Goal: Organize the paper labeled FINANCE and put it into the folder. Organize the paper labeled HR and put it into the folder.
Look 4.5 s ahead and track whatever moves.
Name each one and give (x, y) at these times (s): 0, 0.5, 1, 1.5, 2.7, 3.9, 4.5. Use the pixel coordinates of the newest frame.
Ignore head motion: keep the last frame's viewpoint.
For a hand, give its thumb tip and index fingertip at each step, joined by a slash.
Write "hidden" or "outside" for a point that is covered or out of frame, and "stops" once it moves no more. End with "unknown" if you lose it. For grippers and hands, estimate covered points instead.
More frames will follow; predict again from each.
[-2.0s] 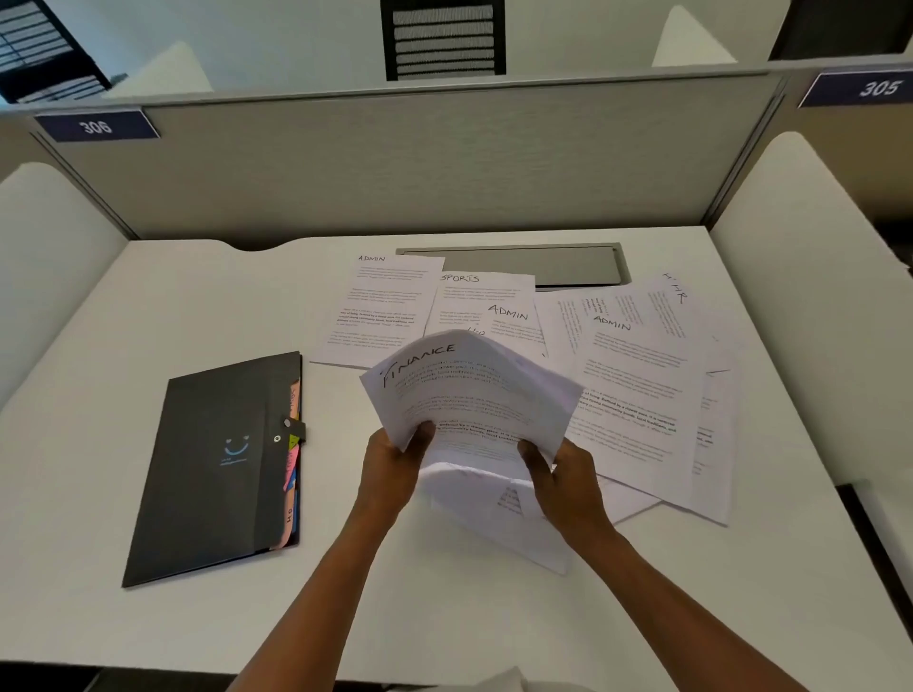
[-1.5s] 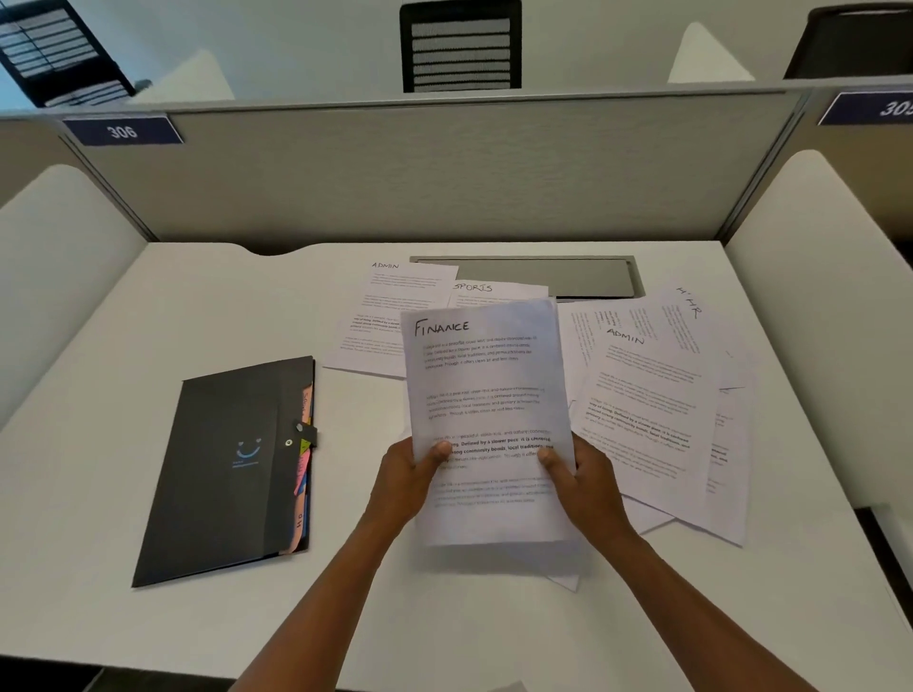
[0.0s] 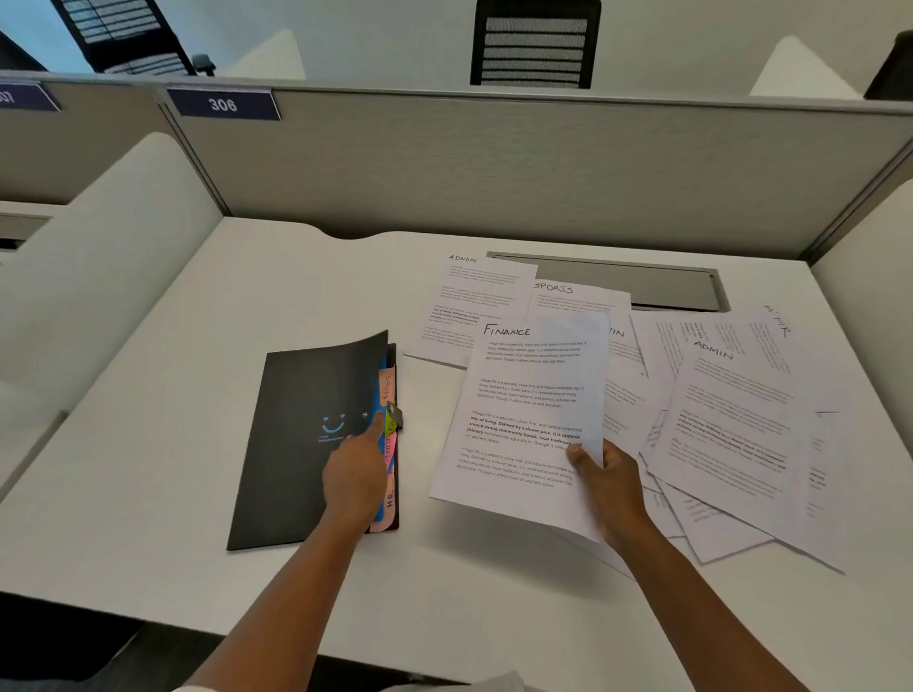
FINANCE paper stack: (525, 421) (514, 417) (481, 373) (404, 415) (379, 423) hidden hidden
black folder with smiley face: (317, 442) (318, 432) (318, 432) (307, 434) (314, 431) (316, 423) (311, 421)
left hand: (373, 455)/(375, 408) (394, 453)/(357, 424) (368, 461)/(347, 412) (364, 465)/(345, 416) (370, 462)/(346, 410) (377, 465)/(356, 411) (440, 441)/(448, 431)
right hand: (571, 444)/(574, 435) (560, 439)/(560, 434) (521, 406)/(525, 397) (444, 430)/(445, 416) (391, 441)/(398, 438) (402, 446)/(402, 449) (561, 469)/(550, 470)

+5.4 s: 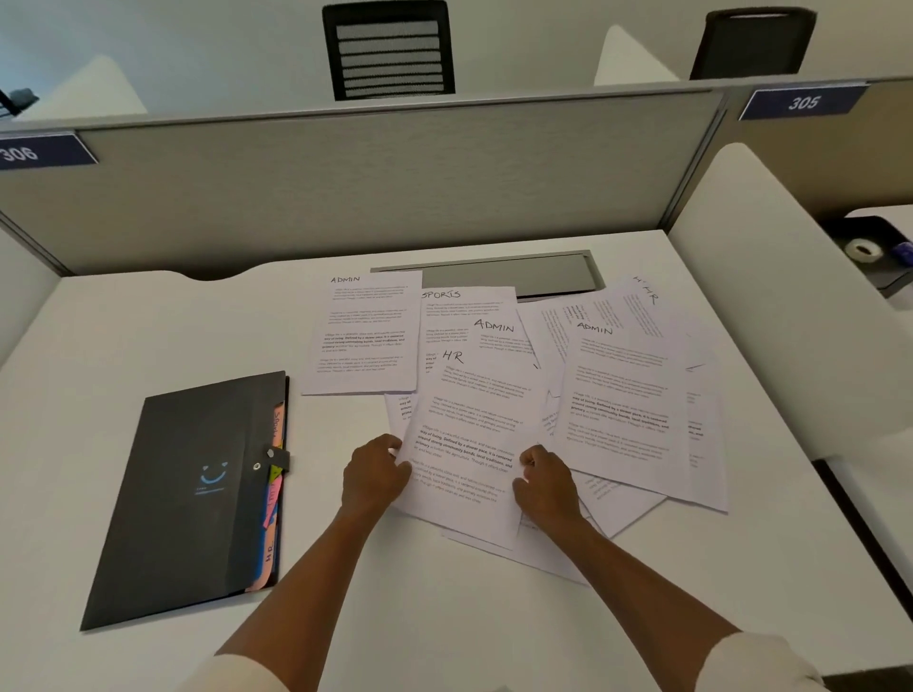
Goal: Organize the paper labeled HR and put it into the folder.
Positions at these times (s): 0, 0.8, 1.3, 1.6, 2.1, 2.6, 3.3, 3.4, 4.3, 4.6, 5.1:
HR paper sheet: (471, 435) (421, 451) (362, 496) (337, 498) (378, 472) (402, 454) (397, 456) (395, 455) (395, 458) (402, 458) (384, 454)
ADMIN paper sheet: (623, 404) (623, 404) (623, 404) (623, 404) (623, 404) (623, 404) (627, 405) (628, 406) (628, 405) (592, 425) (531, 438)
left hand: (407, 462)/(400, 447) (366, 498)/(368, 484) (326, 515)/(325, 500) (298, 513)/(296, 502) (343, 478)/(338, 468) (364, 458)/(360, 451) (361, 462)/(356, 455) (358, 463)/(354, 455) (358, 465)/(354, 457) (365, 463)/(362, 456) (348, 460)/(345, 453)
right hand: (519, 482)/(523, 465) (471, 482)/(471, 469) (419, 512)/(415, 498) (424, 521)/(421, 530) (532, 453)/(537, 445) (544, 440)/(574, 420) (554, 443)/(554, 434) (556, 444)/(555, 435) (558, 446)/(559, 432) (529, 457)/(520, 453) (462, 488)/(457, 495)

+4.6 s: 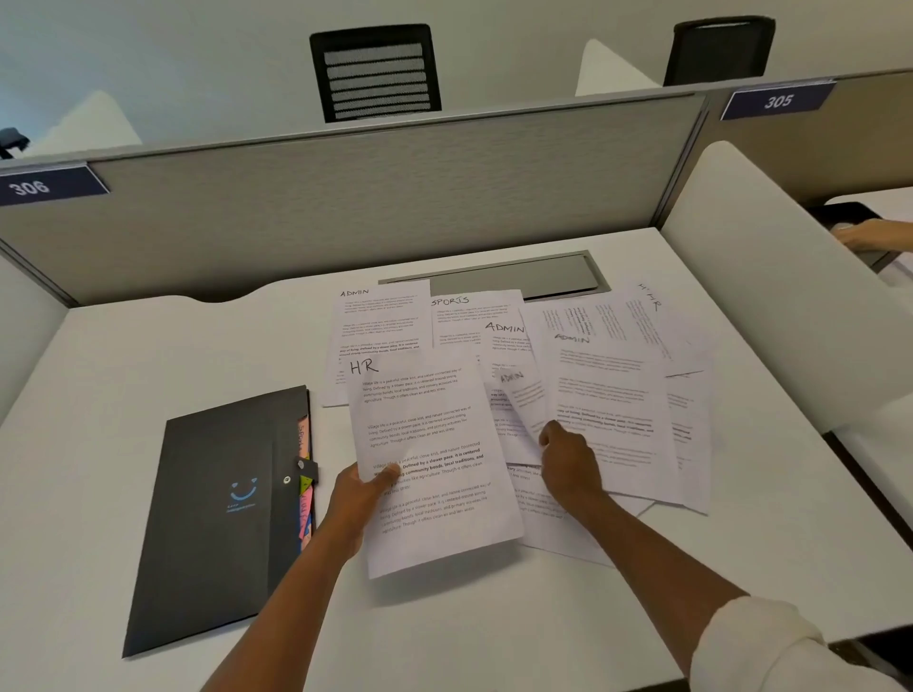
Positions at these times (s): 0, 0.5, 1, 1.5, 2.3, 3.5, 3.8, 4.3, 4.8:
HR paper sheet: (432, 459) (414, 456) (460, 436) (478, 430) (478, 440) (375, 409) (407, 421) (461, 440) (441, 454)
HR paper sheet: (602, 321) (602, 321) (602, 321) (631, 314) (660, 268) (455, 492) (434, 490) (453, 476) (436, 482)
ADMIN paper sheet: (609, 415) (550, 433) (560, 441) stops
left hand: (397, 466)/(392, 460) (380, 464)/(375, 459) (432, 445)/(425, 441) (448, 439)/(444, 436) (445, 447)/(440, 442) (381, 445)/(399, 454) (407, 465)/(408, 455) (404, 457)/(412, 443) (408, 471)/(401, 444)
right hand: (555, 449)/(546, 446) (493, 484)/(489, 491) (624, 401)/(620, 396) (645, 383)/(688, 371) (678, 292)/(681, 290) (523, 345)/(531, 343) (502, 341)/(512, 335) (498, 451)/(510, 418) (492, 461)/(497, 446)

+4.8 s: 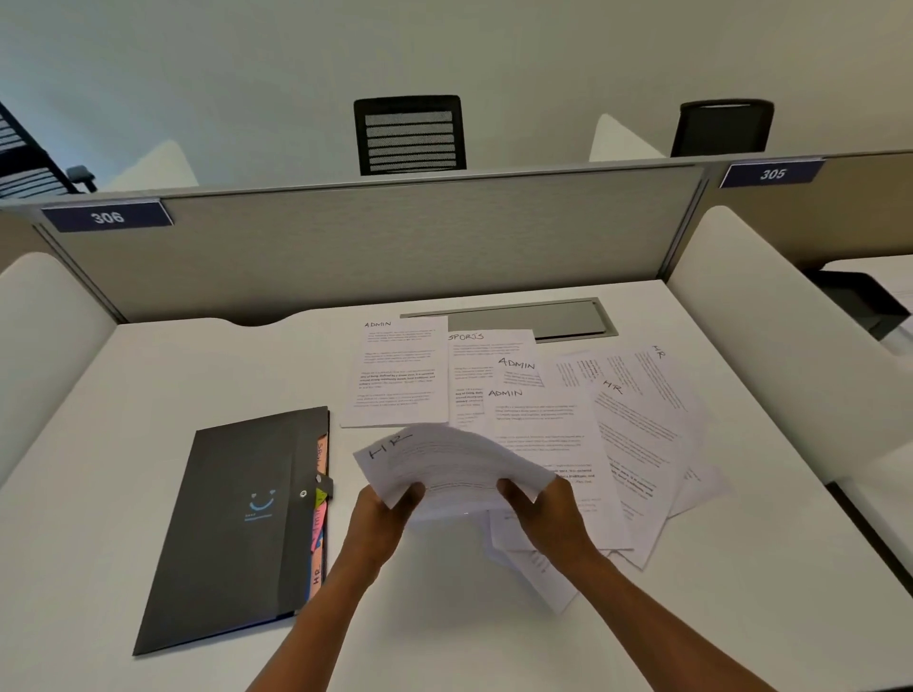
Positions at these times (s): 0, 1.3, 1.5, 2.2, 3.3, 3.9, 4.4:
HR paper sheet: (456, 468) (499, 452) (506, 451) (522, 453) (517, 456) (513, 455) (460, 479)
HR paper sheet: (636, 457) (636, 457) (636, 457) (636, 457) (693, 398) (757, 265) (586, 405)
left hand: (421, 486)/(416, 460) (467, 450)/(461, 453) (476, 450)/(471, 454) (498, 453)/(487, 455) (491, 458)/(479, 459) (482, 451)/(474, 452) (462, 444)/(461, 448)
right hand: (500, 480)/(506, 465) (614, 407)/(609, 405) (657, 394)/(669, 388) (669, 394)/(694, 391) (706, 355)/(691, 353) (717, 212)/(704, 207) (592, 301)/(578, 310)

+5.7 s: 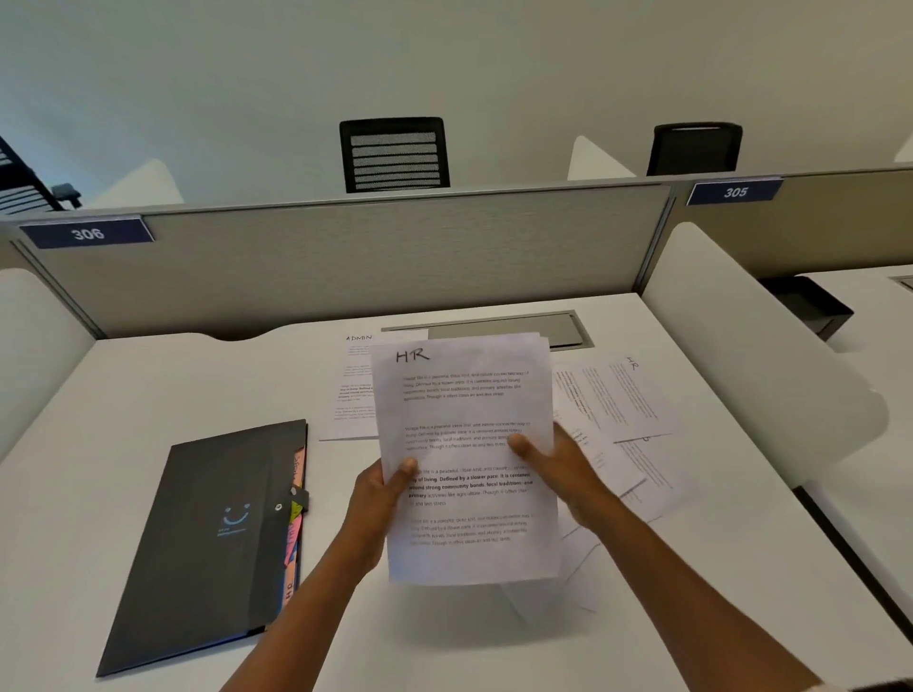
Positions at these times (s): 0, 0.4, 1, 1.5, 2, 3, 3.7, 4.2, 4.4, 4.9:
HR paper sheet: (468, 459) (458, 444) (459, 458) (456, 452) (466, 450) (508, 451) (508, 446) (503, 449) (494, 460) (427, 478)
HR paper sheet: (606, 399) (606, 399) (606, 399) (606, 399) (606, 399) (616, 377) (645, 346) (671, 269) (647, 282) (545, 444)
left hand: (418, 460)/(425, 459) (427, 474)/(422, 458) (413, 472)/(406, 451) (425, 485)/(424, 479) (424, 475)/(431, 486) (481, 447)/(479, 454) (483, 447)/(480, 452) (475, 454)/(473, 459) (465, 465)/(462, 469) (445, 482)/(442, 486)
right hand: (506, 436)/(521, 423) (502, 450)/(509, 433) (503, 457)/(509, 438) (492, 483)/(495, 463) (510, 473)/(506, 461) (630, 424)/(677, 413) (668, 371)/(677, 373) (711, 278)/(721, 283) (703, 261)/(711, 265) (575, 364)/(583, 373)

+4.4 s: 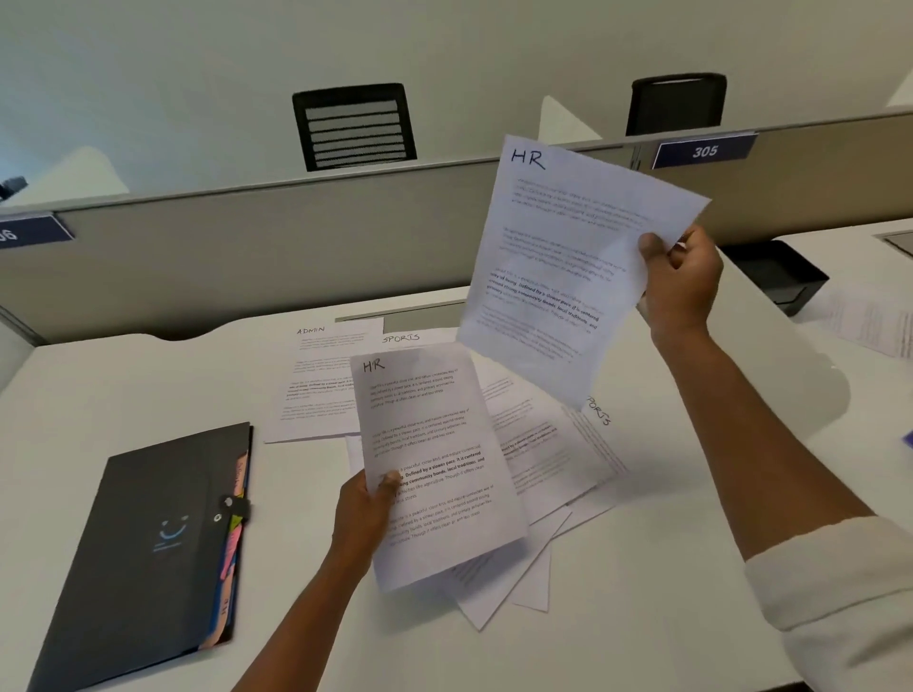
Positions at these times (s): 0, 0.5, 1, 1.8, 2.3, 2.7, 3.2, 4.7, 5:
HR paper sheet: (435, 461) (351, 489) hidden hidden hidden hidden hidden hidden hidden
HR paper sheet: (568, 267) (463, 450) (375, 509) (297, 496) (295, 493) (304, 488) (341, 470) (341, 456) (334, 491)
left hand: (395, 471)/(398, 473) (363, 495)/(371, 495) (331, 508)/(341, 496) (277, 521)/(266, 490) (286, 528)/(269, 497) (288, 533)/(281, 516) (287, 502)/(304, 501) (312, 489)/(311, 478) (311, 500)/(293, 469)
right hand: (642, 236)/(653, 241) (509, 357)/(517, 367) (441, 409)/(451, 419) (368, 493)/(376, 466) (367, 503)/(369, 477) (377, 512)/(382, 487) (409, 467)/(420, 453) (393, 466)/(407, 447) (392, 482)/(401, 461)

